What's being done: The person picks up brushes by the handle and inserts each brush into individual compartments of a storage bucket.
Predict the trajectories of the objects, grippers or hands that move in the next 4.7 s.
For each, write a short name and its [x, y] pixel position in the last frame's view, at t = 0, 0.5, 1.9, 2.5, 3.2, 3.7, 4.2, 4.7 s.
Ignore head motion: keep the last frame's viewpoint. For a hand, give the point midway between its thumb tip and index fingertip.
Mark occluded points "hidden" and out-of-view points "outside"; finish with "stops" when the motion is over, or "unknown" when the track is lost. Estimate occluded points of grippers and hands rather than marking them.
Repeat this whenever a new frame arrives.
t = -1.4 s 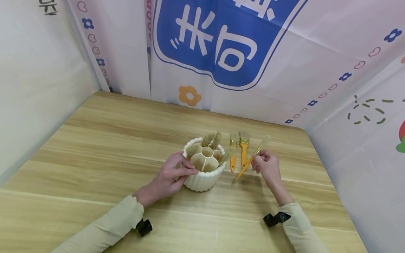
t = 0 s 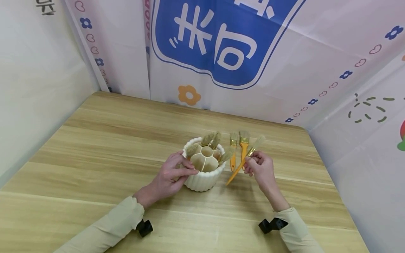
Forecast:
orange-handled paintbrush: [246, 160] hidden [244, 154] [243, 150] [234, 152] [224, 157] [220, 160] [217, 159]

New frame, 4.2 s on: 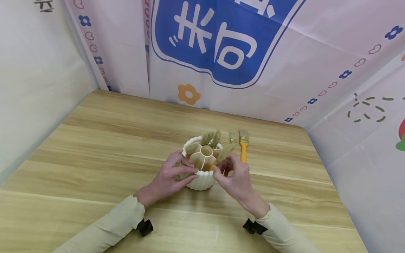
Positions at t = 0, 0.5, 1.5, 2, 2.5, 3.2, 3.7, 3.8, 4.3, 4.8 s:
left hand: [191, 175] [191, 174] [189, 171] [186, 165] [185, 163] [184, 154] stops
right hand: [213, 166] [209, 166] [229, 165] [237, 164] [238, 163] [244, 158] [249, 148] [249, 147] [246, 146] [241, 148]

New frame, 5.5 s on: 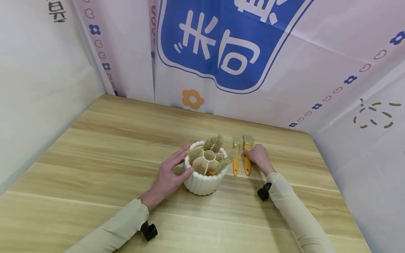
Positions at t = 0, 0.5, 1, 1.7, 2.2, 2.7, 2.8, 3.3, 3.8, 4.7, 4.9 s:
left hand: [186, 160] [186, 160] [187, 162] [186, 162] [187, 164] [187, 166] stops
right hand: [242, 155] [247, 155] [247, 156] [246, 157] [244, 158] [243, 160] [243, 160] [244, 160] [243, 160] [239, 162] [239, 163]

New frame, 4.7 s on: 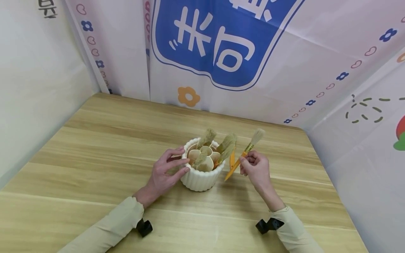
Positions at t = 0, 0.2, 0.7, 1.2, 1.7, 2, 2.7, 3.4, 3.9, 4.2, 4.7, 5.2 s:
wide orange-handled paintbrush: [244, 154] [244, 154] [243, 154] [241, 153] [240, 149] [232, 152] [218, 154] [212, 162] stops
right hand: [235, 159] [235, 159] [233, 160] [230, 157] [228, 154] [221, 156] [208, 167] [216, 167] [233, 158] [233, 156] [231, 151] [233, 154]

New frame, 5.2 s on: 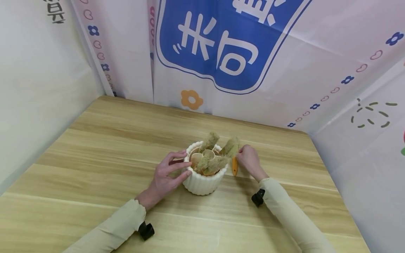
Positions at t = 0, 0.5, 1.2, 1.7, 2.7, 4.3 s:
orange-handled paintbrush: [235, 157] [236, 156] [240, 154] [245, 148] [249, 148] [242, 147]
right hand: [236, 158] [235, 154] [235, 156] [238, 152] [242, 153] [232, 153]

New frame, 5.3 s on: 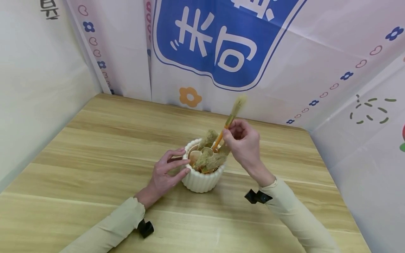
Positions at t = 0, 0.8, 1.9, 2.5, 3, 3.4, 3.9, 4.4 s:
orange-handled paintbrush: [228, 125] [218, 125] [215, 132] [215, 136] [216, 137] [216, 137] [214, 141] [214, 142]
right hand: [219, 131] [210, 132] [210, 137] [210, 137] [222, 126] [231, 119] [225, 123] unknown

